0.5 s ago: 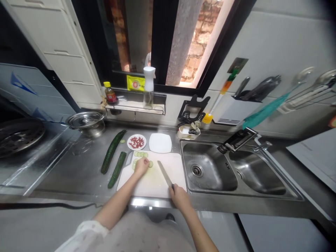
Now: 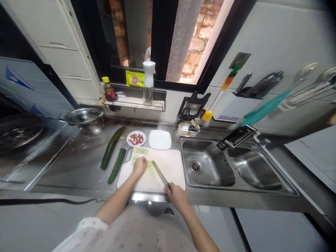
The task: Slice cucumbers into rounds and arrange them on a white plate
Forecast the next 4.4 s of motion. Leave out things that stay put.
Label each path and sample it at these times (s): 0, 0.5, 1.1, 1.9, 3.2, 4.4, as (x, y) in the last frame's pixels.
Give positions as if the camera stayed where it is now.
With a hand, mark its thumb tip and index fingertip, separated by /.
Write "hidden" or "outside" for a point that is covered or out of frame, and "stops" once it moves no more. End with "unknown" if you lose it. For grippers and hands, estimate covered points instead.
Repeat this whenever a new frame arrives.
right hand: (168, 186)/(169, 188) (165, 189)/(167, 191) (164, 189)/(166, 190) (163, 185)/(164, 187) (165, 187)/(166, 188) (168, 194)/(169, 195)

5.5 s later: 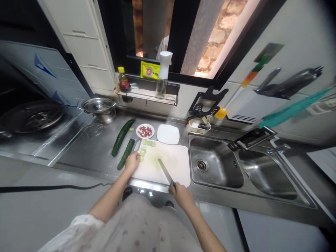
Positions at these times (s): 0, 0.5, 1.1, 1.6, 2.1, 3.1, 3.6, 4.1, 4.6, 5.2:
kitchen knife with black handle: (166, 173) (166, 173) (167, 172) (173, 167) (176, 165) (166, 170) stops
round cucumber slice: (153, 144) (153, 144) (153, 144) (153, 144) (155, 146) (157, 155) stops
left hand: (138, 158)/(140, 156) (139, 154)/(140, 153) (145, 151)/(146, 149) (151, 145)/(152, 144) (152, 145)/(153, 143) (152, 152)/(154, 151) stops
right hand: (173, 186)/(174, 187) (173, 186)/(174, 188) (173, 185)/(174, 188) (176, 178)/(177, 184) (179, 177)/(179, 181) (171, 181)/(173, 183) (171, 181)/(173, 182) (170, 181)/(171, 182) (169, 179)/(170, 180) (171, 181)/(172, 183)

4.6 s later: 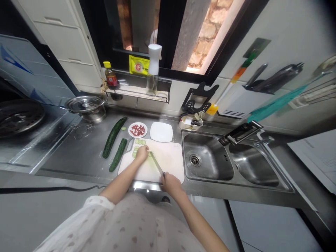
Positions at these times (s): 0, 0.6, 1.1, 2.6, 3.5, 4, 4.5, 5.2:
kitchen knife with black handle: (158, 165) (159, 167) (157, 165) (158, 164) (159, 165) (161, 170) (164, 169) (167, 164)
round cucumber slice: (150, 154) (150, 154) (150, 154) (150, 154) (150, 154) (151, 154) (151, 154) (146, 160)
left hand: (146, 150)/(148, 149) (146, 150)/(148, 149) (146, 151)/(148, 149) (146, 150)/(148, 149) (146, 150)/(148, 149) (147, 153)/(148, 150) (148, 153)/(149, 151) (146, 160)/(144, 160)
right hand: (163, 176)/(165, 177) (165, 179)/(166, 180) (163, 176)/(164, 177) (165, 173)/(165, 175) (165, 175)/(166, 177) (167, 180)/(168, 181) (169, 181)/(171, 183) (171, 176)/(173, 178)

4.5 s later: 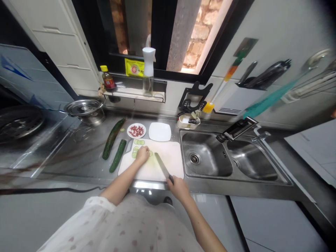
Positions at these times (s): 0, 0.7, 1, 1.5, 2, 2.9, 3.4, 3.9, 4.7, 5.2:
round cucumber slice: (151, 153) (145, 159) (136, 158) (135, 156) hidden hidden hidden hidden hidden hidden
round cucumber slice: (142, 143) (142, 143) (142, 143) (142, 143) (142, 143) (142, 142) (148, 153) stops
left hand: (147, 153)/(148, 151) (145, 159)/(143, 159) (134, 158)/(133, 158) (131, 157)/(132, 157) (137, 150)/(138, 149) (140, 143)/(142, 141) (146, 150)/(149, 151) stops

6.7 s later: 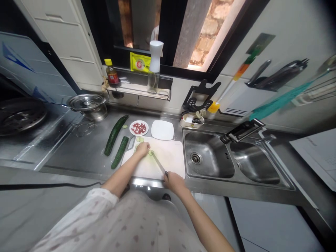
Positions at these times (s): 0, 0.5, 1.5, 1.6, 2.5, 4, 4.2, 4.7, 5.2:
kitchen knife with black handle: (160, 165) (158, 163) (159, 162) (159, 162) (160, 165) (167, 162) stops
round cucumber slice: (151, 153) (151, 153) (150, 152) (150, 152) (151, 152) (139, 157) stops
left hand: (147, 149)/(149, 148) (147, 149)/(149, 148) (148, 149)/(149, 148) (148, 149)/(149, 148) (148, 149)/(149, 149) (136, 156)/(136, 156) (133, 156)/(134, 156) (133, 154)/(134, 153) (139, 143)/(139, 140)
right hand: (166, 175)/(167, 177) (164, 173)/(166, 175) (165, 172)/(166, 175) (164, 172)/(166, 174) (166, 176)/(167, 178) (171, 173)/(173, 176) stops

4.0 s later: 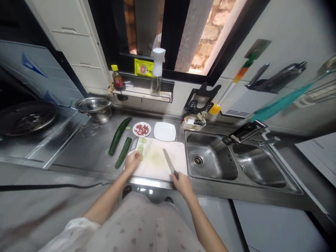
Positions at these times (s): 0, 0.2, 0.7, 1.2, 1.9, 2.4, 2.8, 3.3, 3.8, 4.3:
kitchen knife with black handle: (170, 162) (169, 162) (169, 162) (169, 163) (170, 163) (169, 163) (164, 166) (163, 166) (162, 165) (161, 163)
round cucumber slice: (144, 141) (144, 141) (144, 141) (144, 141) (146, 142) (155, 152) stops
left hand: (139, 157)/(139, 156) (136, 156)/(137, 156) (136, 155)/(137, 154) (142, 144)/(142, 141) (144, 142)/(144, 141) (152, 151)/(154, 150) stops
right hand: (173, 174)/(175, 177) (173, 173)/(176, 177) (173, 173)/(176, 177) (173, 174)/(176, 177) (174, 174)/(176, 177) (173, 174)/(175, 177) (169, 178)/(171, 179) (168, 178)/(170, 179) (167, 177)/(168, 178) (166, 174)/(168, 176)

